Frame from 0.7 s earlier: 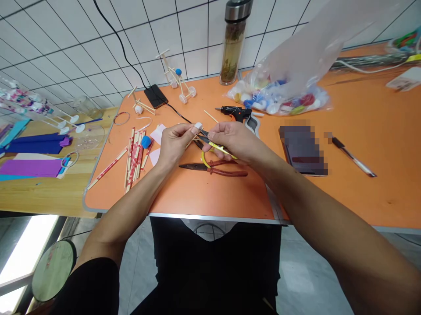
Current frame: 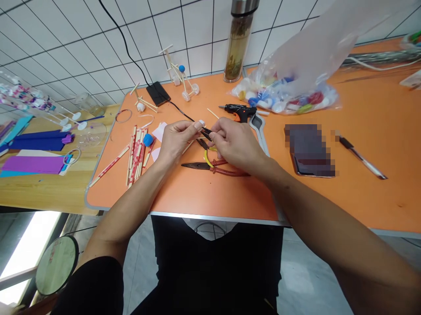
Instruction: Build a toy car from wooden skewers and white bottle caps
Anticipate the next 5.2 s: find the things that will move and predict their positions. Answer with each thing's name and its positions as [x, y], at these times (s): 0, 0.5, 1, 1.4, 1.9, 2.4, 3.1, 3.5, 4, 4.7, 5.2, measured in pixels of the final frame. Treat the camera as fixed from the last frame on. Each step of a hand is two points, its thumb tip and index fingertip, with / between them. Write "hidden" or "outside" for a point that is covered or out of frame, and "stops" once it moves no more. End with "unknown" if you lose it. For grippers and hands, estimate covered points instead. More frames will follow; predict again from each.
white bottle cap: [201, 123] [200, 121] [200, 128] [197, 131] [200, 132] [199, 132] [198, 133] [198, 134] stops
yellow and green thread snips: [207, 134] [221, 142] [206, 136] [217, 148] [220, 149] [217, 148] [206, 138] [217, 149] [205, 139] stops
left hand: [206, 122]/[201, 130] [201, 123]/[197, 126] [206, 126]/[199, 123] [204, 133]/[201, 133] [205, 131]/[203, 132] [208, 130]/[202, 136] [209, 129]/[205, 136] [207, 139]/[205, 134] [211, 130]/[199, 142] stops
right hand: [212, 135]/[211, 139] [204, 133]/[215, 134] [213, 139]/[210, 141] [202, 141]/[212, 141] [205, 143]/[212, 144] [207, 144]/[212, 144] [213, 143]/[212, 146] [204, 148]/[212, 146] [215, 143]/[210, 142] [212, 146]/[210, 146] [212, 145]/[212, 147]

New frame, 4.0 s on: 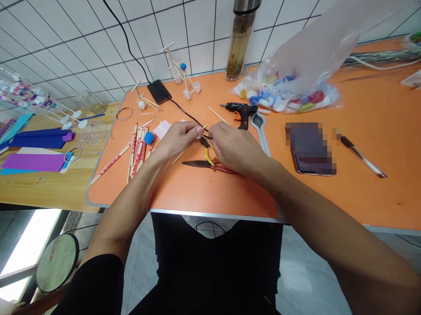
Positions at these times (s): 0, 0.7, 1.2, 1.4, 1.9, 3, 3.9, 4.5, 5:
yellow and green thread snips: [207, 136] [207, 137] [210, 138] [207, 137] [219, 148] [224, 148] stops
left hand: [213, 128]/[201, 140] [213, 127]/[201, 140] [213, 129]/[202, 140] [210, 123]/[198, 141] [207, 135]/[205, 132] [211, 129]/[207, 128] [212, 140]/[206, 133] [212, 129]/[207, 129] [212, 130]/[208, 125]
right hand: [216, 141]/[212, 140] [214, 144]/[212, 144] [213, 143]/[214, 144] [213, 142]/[211, 145] [206, 145]/[213, 143] [204, 144]/[216, 143] [202, 146]/[215, 142] [203, 145]/[216, 143] [206, 143]/[216, 141]

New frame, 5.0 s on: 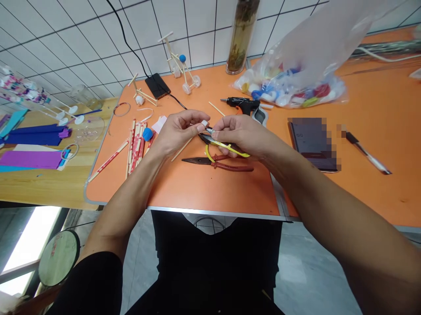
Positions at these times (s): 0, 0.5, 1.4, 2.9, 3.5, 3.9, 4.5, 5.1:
white bottle cap: [205, 123] [203, 122] [204, 118] [204, 119] [204, 123] [198, 116] [191, 108] [191, 110]
yellow and green thread snips: [224, 144] [210, 132] [221, 140] [220, 140] [221, 145] [210, 134] [224, 136] [213, 129]
left hand: [213, 125]/[208, 120] [210, 119]/[205, 121] [210, 117]/[206, 118] [210, 120]/[208, 111] [212, 123]/[206, 120] [216, 127]/[207, 129] [187, 93]/[192, 92] [182, 94]/[193, 102]
right hand: [206, 139]/[216, 136] [207, 137]/[215, 136] [202, 136]/[217, 133] [203, 135]/[216, 133] [201, 139]/[217, 135] [207, 142]/[218, 139] [208, 128]/[221, 123] [201, 126]/[215, 125]

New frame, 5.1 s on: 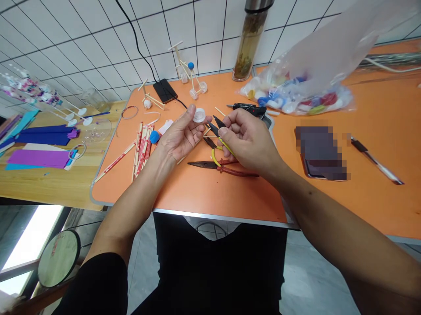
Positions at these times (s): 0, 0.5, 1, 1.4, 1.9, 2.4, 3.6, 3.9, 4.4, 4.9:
white bottle cap: [199, 115] [203, 115] [197, 112] [186, 107] [178, 104] [179, 107] [200, 114] stops
yellow and green thread snips: [222, 134] [215, 126] [211, 132] [214, 141] [214, 190] stops
yellow-handled pliers: [214, 151] [214, 151] [214, 151] [214, 151] [213, 150] [216, 149] [227, 120] [228, 120] [221, 127] [220, 132]
left hand: [192, 99]/[202, 107] [194, 104]/[202, 108] [187, 100]/[198, 105] [177, 94]/[186, 97] [170, 95]/[176, 94] [173, 99]/[180, 99] [199, 105]/[202, 110] [200, 106]/[201, 112] [202, 111]/[201, 120] [204, 113]/[204, 119]
right hand: [210, 131]/[224, 131] [212, 129]/[220, 130] [210, 138]/[216, 138] [213, 146]/[220, 145] [221, 149]/[214, 146] [215, 148]/[204, 139] [218, 123]/[213, 132] [217, 124]/[213, 131] [214, 128]/[207, 130] [213, 132]/[208, 133]

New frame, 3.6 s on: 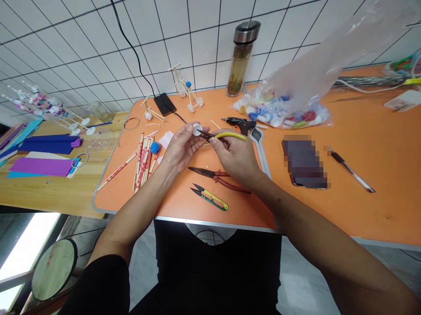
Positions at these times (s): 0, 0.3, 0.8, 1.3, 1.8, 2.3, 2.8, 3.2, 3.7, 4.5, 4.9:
white bottle cap: [197, 129] [197, 130] [199, 133] [198, 132] [196, 129] [197, 131] [188, 126] [201, 142] [193, 141] [199, 147] [194, 134]
yellow-handled pliers: [220, 136] [221, 137] [216, 141] [215, 146] [216, 139] [215, 142] [215, 140] [222, 133] [203, 136] [206, 142] [221, 136]
left hand: [196, 122]/[198, 126] [197, 123]/[198, 128] [198, 127]/[198, 134] [200, 128]/[200, 133] [199, 128]/[200, 128] [200, 126]/[200, 131] [186, 120]/[187, 122] [200, 136]/[204, 134] [210, 141]/[199, 145] [215, 149]/[206, 154] [192, 130]/[194, 132]
right hand: [212, 138]/[209, 145] [212, 139]/[208, 144] [210, 142]/[203, 143] [209, 145]/[205, 145] [204, 139]/[211, 154] [207, 142]/[207, 152] [202, 140]/[210, 154] [212, 130]/[205, 133] [201, 143]/[203, 128] [212, 147]/[201, 141] [212, 140]/[213, 132]

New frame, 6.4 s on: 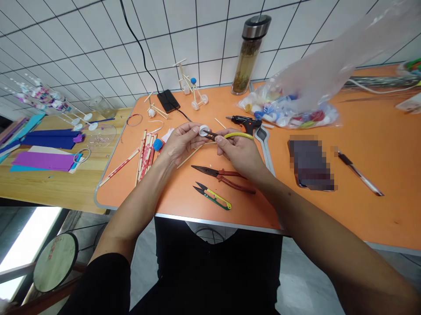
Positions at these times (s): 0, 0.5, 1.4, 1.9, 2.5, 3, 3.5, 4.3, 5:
white bottle cap: [204, 130] [189, 125] [174, 114] [191, 119] [195, 120] [195, 121] [195, 122] [195, 121] [198, 127]
yellow and green thread snips: [213, 196] [213, 196] [200, 188] [209, 127] [206, 131] [205, 132] [208, 132] [207, 132] [212, 137]
yellow-handled pliers: [226, 136] [223, 141] [217, 166] stops
left hand: [202, 125]/[203, 127] [192, 110]/[192, 123] [170, 112]/[170, 105] [191, 114]/[189, 116] [196, 116]/[190, 119] [195, 114]/[190, 119] [196, 116]/[190, 121] [197, 116]/[190, 122] [199, 119]/[193, 129]
right hand: [213, 137]/[214, 140] [215, 144]/[212, 145] [219, 193]/[216, 197] [211, 129]/[214, 139] [202, 134]/[207, 142] [206, 135]/[209, 147] [211, 136]/[210, 141] [204, 133]/[207, 144] [210, 140]/[213, 145]

